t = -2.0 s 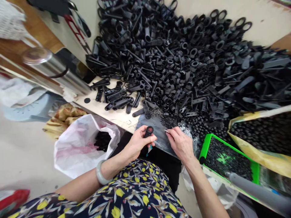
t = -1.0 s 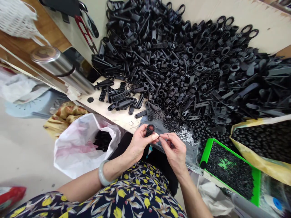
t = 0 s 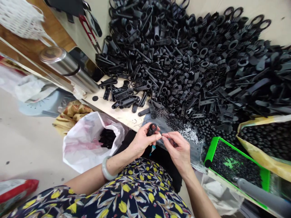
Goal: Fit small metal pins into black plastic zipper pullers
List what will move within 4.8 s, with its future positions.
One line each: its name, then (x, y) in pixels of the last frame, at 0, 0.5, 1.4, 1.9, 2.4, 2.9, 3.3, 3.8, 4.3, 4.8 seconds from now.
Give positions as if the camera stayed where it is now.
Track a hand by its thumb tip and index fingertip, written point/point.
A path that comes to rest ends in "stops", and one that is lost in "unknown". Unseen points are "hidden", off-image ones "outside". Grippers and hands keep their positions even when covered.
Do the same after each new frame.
black plastic zipper puller: (152, 130) (153, 132) (155, 141) (154, 141) (156, 138) (156, 134) (154, 132) (154, 132) (151, 135) (119, 92)
thin metal pick tool: (167, 137) (165, 139) (165, 144) (161, 148) (164, 144) hidden hidden hidden hidden hidden
left hand: (163, 135)/(158, 131) (162, 137)/(160, 132) (161, 148)/(161, 140) (162, 146)/(159, 144) (162, 141)/(158, 145) (160, 136)/(157, 142) (157, 135)/(158, 136) (157, 136)/(157, 138) (155, 137)/(153, 141) (120, 96)/(121, 92)
right hand: (164, 138)/(162, 136) (164, 140)/(161, 139) (165, 141)/(161, 139) (163, 142)/(158, 138) (163, 142)/(159, 141) (165, 141)/(161, 134) (167, 145)/(159, 136) (167, 145)/(158, 135) (164, 148)/(155, 137) (165, 135)/(159, 129)

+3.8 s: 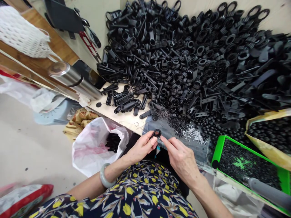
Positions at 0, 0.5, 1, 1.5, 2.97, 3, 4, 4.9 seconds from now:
black plastic zipper puller: (156, 134) (153, 136) (120, 97) hidden hidden hidden hidden hidden
black plastic zipper puller: hidden hidden hidden (142, 103) (156, 120) (156, 121) (151, 116) hidden
black plastic zipper puller: hidden hidden hidden hidden hidden hidden (129, 70) (117, 89)
left hand: (159, 137)/(159, 139) (157, 138)/(155, 143) (120, 101)/(121, 97) (123, 99)/(126, 92) (143, 119)/(146, 117) (147, 121)/(150, 120) (133, 69)/(134, 64) (115, 79)/(124, 82)
right hand: (170, 146)/(160, 137) (167, 149)/(157, 139) (167, 136)/(160, 130) (142, 105)/(142, 102) (165, 128)/(163, 126) (165, 130)/(163, 128) (151, 111)/(149, 111) (164, 103)/(162, 103)

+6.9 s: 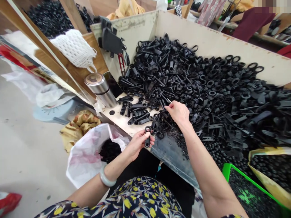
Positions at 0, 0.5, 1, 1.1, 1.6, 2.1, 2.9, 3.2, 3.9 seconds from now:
thin metal pick tool: (167, 102) (175, 103) hidden hidden hidden hidden (177, 100) (175, 107) (193, 111)
black plastic zipper puller: hidden hidden hidden hidden hidden hidden hidden (174, 110) (181, 115)
right hand: (167, 107)/(170, 109) (171, 109)/(172, 111) (163, 132)/(164, 137) (161, 132)/(163, 135) (163, 112)/(163, 109) (170, 119)/(169, 115) (176, 103)/(178, 104) (176, 108)/(176, 107) (190, 116)/(190, 117)

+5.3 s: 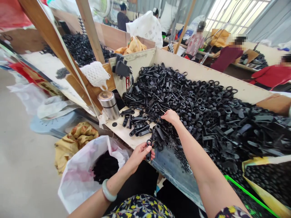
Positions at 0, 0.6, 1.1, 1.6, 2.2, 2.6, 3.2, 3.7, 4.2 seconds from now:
thin metal pick tool: hidden hidden hidden (191, 110) (186, 158) (182, 201) hidden hidden hidden
black plastic zipper puller: (149, 151) (149, 150) (149, 151) (149, 151) (158, 174) (163, 187) (168, 191) (169, 203) (168, 208)
left hand: (153, 145)/(153, 146) (153, 146)/(154, 147) (154, 146)/(154, 147) (153, 145)/(154, 146) (167, 186)/(164, 173) (173, 203)/(168, 188) (177, 211)/(173, 194) outside/(174, 212) outside/(173, 217)
right hand: (162, 117)/(164, 117) (163, 116)/(164, 115) (170, 114)/(170, 115) (184, 109)/(182, 108) (186, 203)/(182, 187) (185, 213)/(179, 194) (171, 191)/(168, 180) (176, 206)/(168, 192) (177, 205)/(171, 193)

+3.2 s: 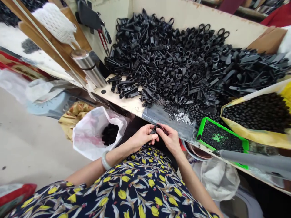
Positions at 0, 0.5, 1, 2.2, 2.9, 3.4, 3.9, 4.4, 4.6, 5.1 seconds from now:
thin metal pick tool: hidden hidden hidden (170, 117) hidden hidden hidden hidden (175, 109) (171, 110)
black plastic zipper puller: (155, 130) (156, 136) (156, 140) (157, 113) (157, 114) (153, 112) (157, 115) (154, 114) stops
left hand: (160, 137)/(159, 131) (164, 143)/(160, 141) (164, 143)/(159, 144) (154, 114)/(157, 112) (162, 114)/(162, 115) (162, 112)/(160, 116) (165, 117)/(163, 120) (165, 115)/(163, 119) stops
right hand: (157, 129)/(156, 125) (161, 137)/(156, 132) (163, 138)/(159, 133) (171, 119)/(169, 120) (164, 112)/(163, 116) (167, 113)/(164, 115) (174, 120)/(171, 121) (171, 116)/(170, 117) (168, 114)/(166, 115) (166, 114)/(163, 116)

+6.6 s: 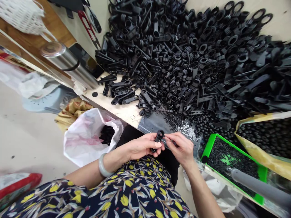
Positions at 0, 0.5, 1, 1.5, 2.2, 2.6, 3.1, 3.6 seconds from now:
thin metal pick tool: (165, 142) (164, 145) (163, 148) hidden hidden hidden hidden (155, 98)
black plastic zipper puller: (158, 140) (157, 140) (159, 136) (158, 134) (157, 133) (156, 133) (155, 136) (117, 82)
left hand: (165, 146)/(165, 142) (166, 145)/(163, 143) (165, 140)/(161, 145) (163, 136)/(163, 138) (162, 136)/(161, 137) (162, 135)/(161, 137) (154, 138)/(159, 134) (116, 84)/(120, 76)
right hand: (168, 139)/(164, 137) (165, 141)/(162, 136) (164, 144)/(159, 141) (169, 142)/(163, 135) (170, 143)/(164, 136) (169, 143)/(163, 137) (168, 149)/(161, 142) (152, 105)/(154, 96)

